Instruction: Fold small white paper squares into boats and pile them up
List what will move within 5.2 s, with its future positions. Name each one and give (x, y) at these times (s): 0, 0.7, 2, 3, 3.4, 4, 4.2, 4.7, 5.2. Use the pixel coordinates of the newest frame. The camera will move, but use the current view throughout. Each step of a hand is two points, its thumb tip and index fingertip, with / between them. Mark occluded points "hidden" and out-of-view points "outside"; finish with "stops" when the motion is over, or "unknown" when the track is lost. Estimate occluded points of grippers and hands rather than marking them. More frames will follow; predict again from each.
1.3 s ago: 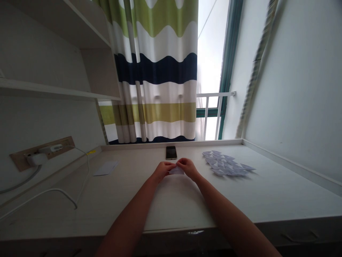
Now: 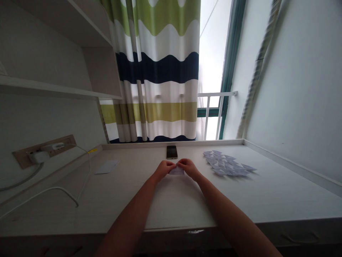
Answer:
white folded paper: (177, 171) (177, 170) (178, 169) (178, 169) (179, 167) (178, 168) (174, 163) stops
left hand: (178, 166)/(177, 169) (178, 166)/(178, 169) (180, 165)/(179, 167) (179, 164)/(178, 167) (179, 163)/(179, 166) (179, 164)/(177, 167) (175, 160)/(175, 163) (174, 160)/(174, 162) (175, 159)/(177, 163)
right hand: (177, 164)/(177, 166) (177, 163)/(177, 166) (178, 161)/(178, 164) (177, 162)/(177, 165) (178, 160)/(178, 163) (177, 160)/(176, 163) (174, 165)/(175, 159) (174, 166)/(173, 162) (177, 162)/(176, 163)

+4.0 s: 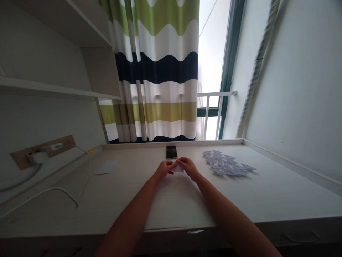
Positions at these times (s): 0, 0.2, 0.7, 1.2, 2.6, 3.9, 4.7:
white folded paper: (178, 168) (174, 163) (172, 164) (173, 165) (174, 159) stops
left hand: (179, 164)/(177, 167) (175, 160)/(175, 163) (174, 160)/(173, 162) (174, 159)/(176, 163) (174, 158)/(174, 160) (171, 156)/(173, 154) (173, 160)/(174, 156)
right hand: (177, 160)/(176, 163) (174, 165)/(174, 159) (174, 166)/(172, 162) (176, 162)/(176, 163) (177, 158)/(179, 156) stops

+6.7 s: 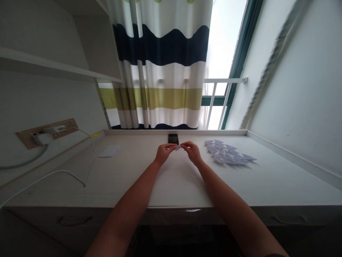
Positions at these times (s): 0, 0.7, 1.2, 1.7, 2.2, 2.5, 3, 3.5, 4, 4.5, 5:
left hand: (176, 147)/(177, 145) (177, 147)/(177, 146) (176, 147)/(178, 146) (178, 148)/(179, 147) (179, 149)/(179, 147) (179, 150)/(179, 148) (180, 151)/(178, 147) (178, 150)/(177, 145) (181, 153)/(180, 147) stops

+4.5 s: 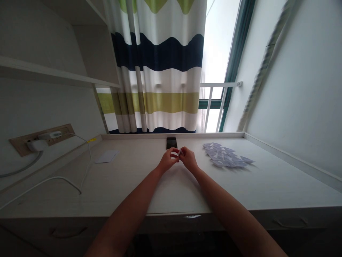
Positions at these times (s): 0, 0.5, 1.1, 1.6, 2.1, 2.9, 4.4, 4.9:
left hand: (180, 159)/(179, 153) (180, 159)/(180, 153) (176, 155)/(177, 151) (174, 150)/(175, 149) (175, 150)/(175, 149) (178, 152)/(175, 149) (178, 152)/(178, 154) (175, 150)/(174, 152)

